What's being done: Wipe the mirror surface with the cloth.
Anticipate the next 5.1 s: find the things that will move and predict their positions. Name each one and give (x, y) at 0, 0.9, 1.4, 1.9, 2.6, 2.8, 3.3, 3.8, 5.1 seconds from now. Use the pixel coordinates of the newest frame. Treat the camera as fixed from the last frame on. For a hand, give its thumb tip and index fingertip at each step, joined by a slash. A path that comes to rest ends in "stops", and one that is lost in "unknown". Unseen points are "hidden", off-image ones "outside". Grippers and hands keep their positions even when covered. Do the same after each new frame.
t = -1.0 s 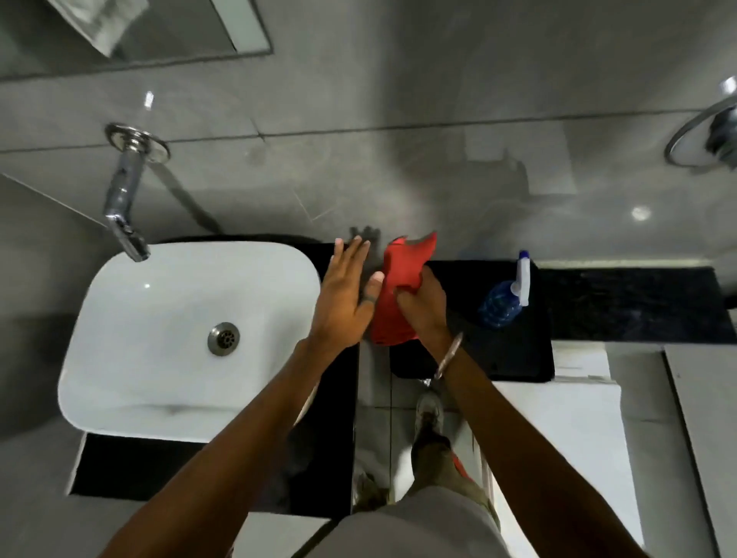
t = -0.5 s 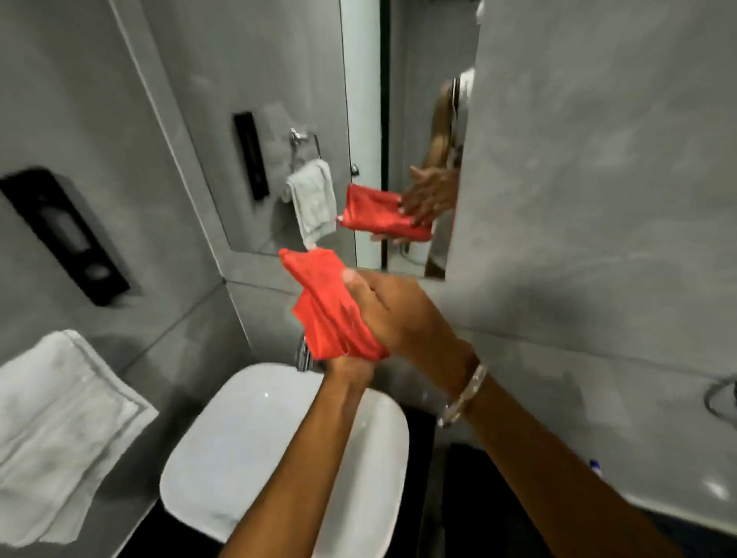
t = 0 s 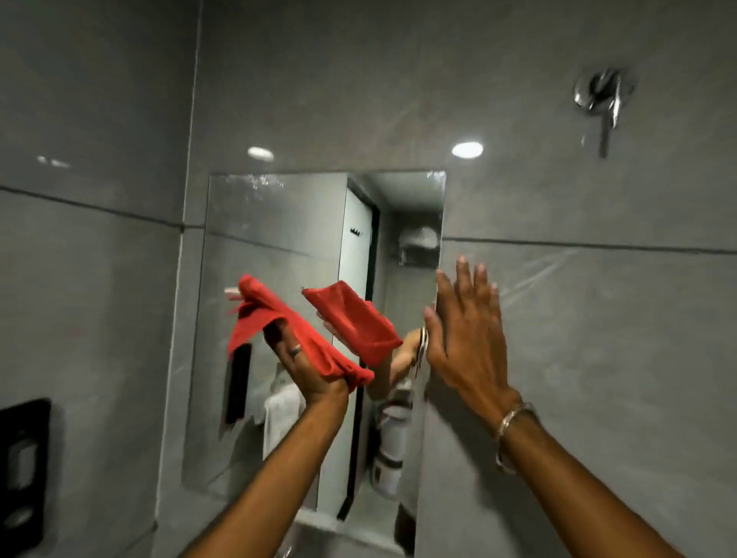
red cloth: (290, 331) (407, 207) (393, 233) (413, 204) (408, 283) (403, 335) (393, 493) (396, 454) (321, 205)
left hand: (291, 329)/(291, 325) (436, 195)/(420, 154) (419, 227)/(405, 183) (446, 196)/(423, 154) (440, 280)/(424, 241) (435, 336)/(421, 298) (425, 504)/(415, 465) (424, 459)/(414, 414) (340, 199)/(327, 158)
right hand: (426, 313)/(441, 268) (470, 239)/(489, 197) (471, 238)/(488, 197) (469, 238)/(488, 196) (457, 307)/(473, 267) (454, 352)/(468, 311) (454, 395)/(464, 356) (456, 400)/(466, 356) (377, 158)/(363, 129)

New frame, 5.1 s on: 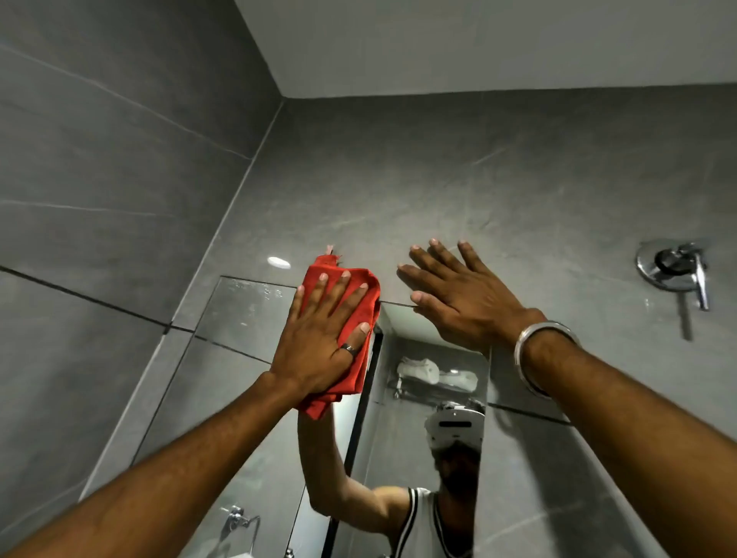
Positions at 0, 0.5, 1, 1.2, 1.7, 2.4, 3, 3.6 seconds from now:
red cloth: (339, 330) (241, 320) (231, 326) (217, 355) (126, 551) outside outside (442, 415)
left hand: (363, 328)/(357, 280) (262, 306)/(254, 266) (253, 313)/(241, 273) (237, 349)/(228, 306) (155, 547)/(149, 489) outside outside (485, 410)/(457, 355)
right hand: (416, 291)/(402, 258) (318, 270)/(316, 236) (304, 270)/(307, 237) (286, 314)/(290, 273) outside/(207, 473) outside outside (512, 452)/(521, 390)

